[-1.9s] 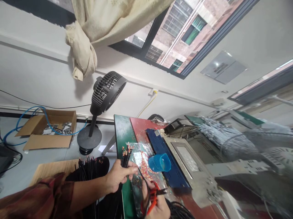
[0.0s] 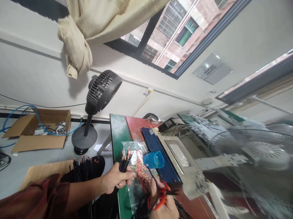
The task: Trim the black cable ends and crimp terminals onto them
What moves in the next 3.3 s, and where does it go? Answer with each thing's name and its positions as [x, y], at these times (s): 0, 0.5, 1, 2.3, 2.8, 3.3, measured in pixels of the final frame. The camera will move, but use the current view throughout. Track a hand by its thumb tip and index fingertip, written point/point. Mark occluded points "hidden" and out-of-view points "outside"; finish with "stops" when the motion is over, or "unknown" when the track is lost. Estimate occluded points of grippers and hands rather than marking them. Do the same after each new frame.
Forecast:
red-handled scissors: [162, 194] [164, 174] [163, 175] [200, 178] stops
bundle of black cables: [124, 164] [128, 170] [129, 171] stops
single black cable: [152, 175] [161, 165] [160, 168] [188, 180] stops
left hand: [137, 174]/[133, 177] [137, 178]/[133, 185] [136, 177]/[133, 185] [136, 178]/[132, 184] [136, 178]/[132, 185] [136, 177]/[132, 183]
right hand: [152, 183]/[152, 179] [165, 172]/[165, 179] [164, 174]/[164, 175] [196, 175]/[200, 175] stops

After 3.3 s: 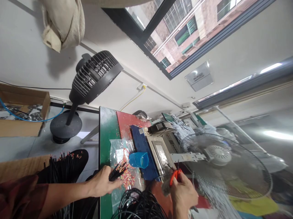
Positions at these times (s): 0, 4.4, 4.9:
red-handled scissors: [175, 175] [128, 186] [124, 186]
bundle of black cables: [115, 173] [109, 160] [111, 160]
left hand: [121, 180]/[115, 183] [123, 169]/[119, 168] [122, 169]/[119, 169]
right hand: [173, 173]/[175, 173] [124, 183]/[119, 179] [118, 185]/[113, 184]

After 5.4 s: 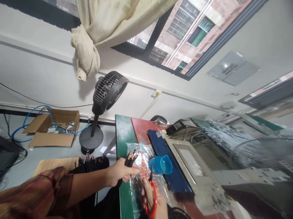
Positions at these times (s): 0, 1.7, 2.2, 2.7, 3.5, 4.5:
red-handled scissors: [152, 189] [146, 192] [147, 190] [148, 190] [148, 189] [150, 187]
bundle of black cables: [130, 162] [130, 171] [129, 169] [130, 168] [129, 168] [128, 167]
left hand: [141, 172]/[140, 172] [141, 184]/[134, 188] [141, 178]/[134, 184] [141, 178]/[135, 184] [141, 177]/[135, 181] [139, 177]/[136, 179]
right hand: [145, 177]/[144, 193] [144, 182]/[140, 198] [144, 180]/[139, 194] [146, 178]/[140, 195] [144, 177]/[139, 194] [143, 177]/[139, 186]

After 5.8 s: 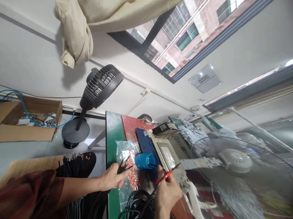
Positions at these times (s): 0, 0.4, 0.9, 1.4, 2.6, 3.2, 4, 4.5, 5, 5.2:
red-handled scissors: [167, 175] [163, 172] [163, 171] [162, 172] [193, 171] [193, 170] [190, 169] [190, 168] [194, 170] [194, 171]
single black cable: [155, 166] [154, 166] [153, 165] [153, 165] [180, 163] [179, 165] [178, 163] [178, 164] [180, 163] [180, 164]
left hand: [131, 170]/[123, 179] [131, 171]/[122, 180] [131, 170]/[128, 172] [131, 170]/[128, 172] [131, 170]/[126, 175] stops
right hand: [161, 166]/[158, 178] [158, 165]/[156, 173] [158, 164]/[155, 172] [158, 165]/[156, 171] [185, 161]/[184, 172] [185, 162]/[184, 169] [183, 163]/[182, 165] [183, 164]/[182, 165] [185, 162]/[184, 167] [186, 163]/[184, 169]

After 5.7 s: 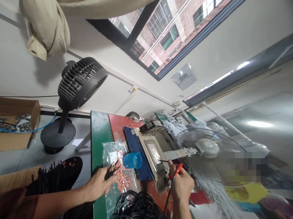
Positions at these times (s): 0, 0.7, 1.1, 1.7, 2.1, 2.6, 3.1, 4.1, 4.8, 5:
red-handled scissors: [179, 168] [145, 177] [141, 184] [134, 195] [127, 206] [130, 204] [120, 194] [125, 196] [126, 199] [125, 203]
bundle of black cables: [110, 173] [101, 170] [99, 177] [102, 191] [86, 172] [107, 193] [100, 172] [105, 170] [105, 183] [107, 186]
single black cable: [166, 161] [138, 166] [109, 175] [115, 194] hidden hidden hidden hidden hidden hidden
single black cable: hidden hidden hidden hidden [105, 200] [118, 204] [112, 184] [116, 186] [116, 195] [118, 197]
left hand: [117, 175]/[113, 180] [109, 170]/[105, 186] [110, 180]/[107, 189] [112, 199]/[113, 206] [100, 176]/[102, 179] [119, 205]/[112, 204] [115, 178]/[110, 178] [116, 181]/[115, 179] [118, 195]/[114, 198] [120, 198]/[114, 201]
right hand: [170, 161]/[169, 169] [141, 167]/[140, 170] unknown

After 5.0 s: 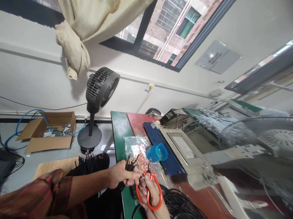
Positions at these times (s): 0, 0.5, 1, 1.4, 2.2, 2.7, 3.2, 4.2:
left hand: [142, 176]/[138, 181] [142, 175]/[136, 182] [141, 176]/[137, 181] [141, 172]/[136, 179] stops

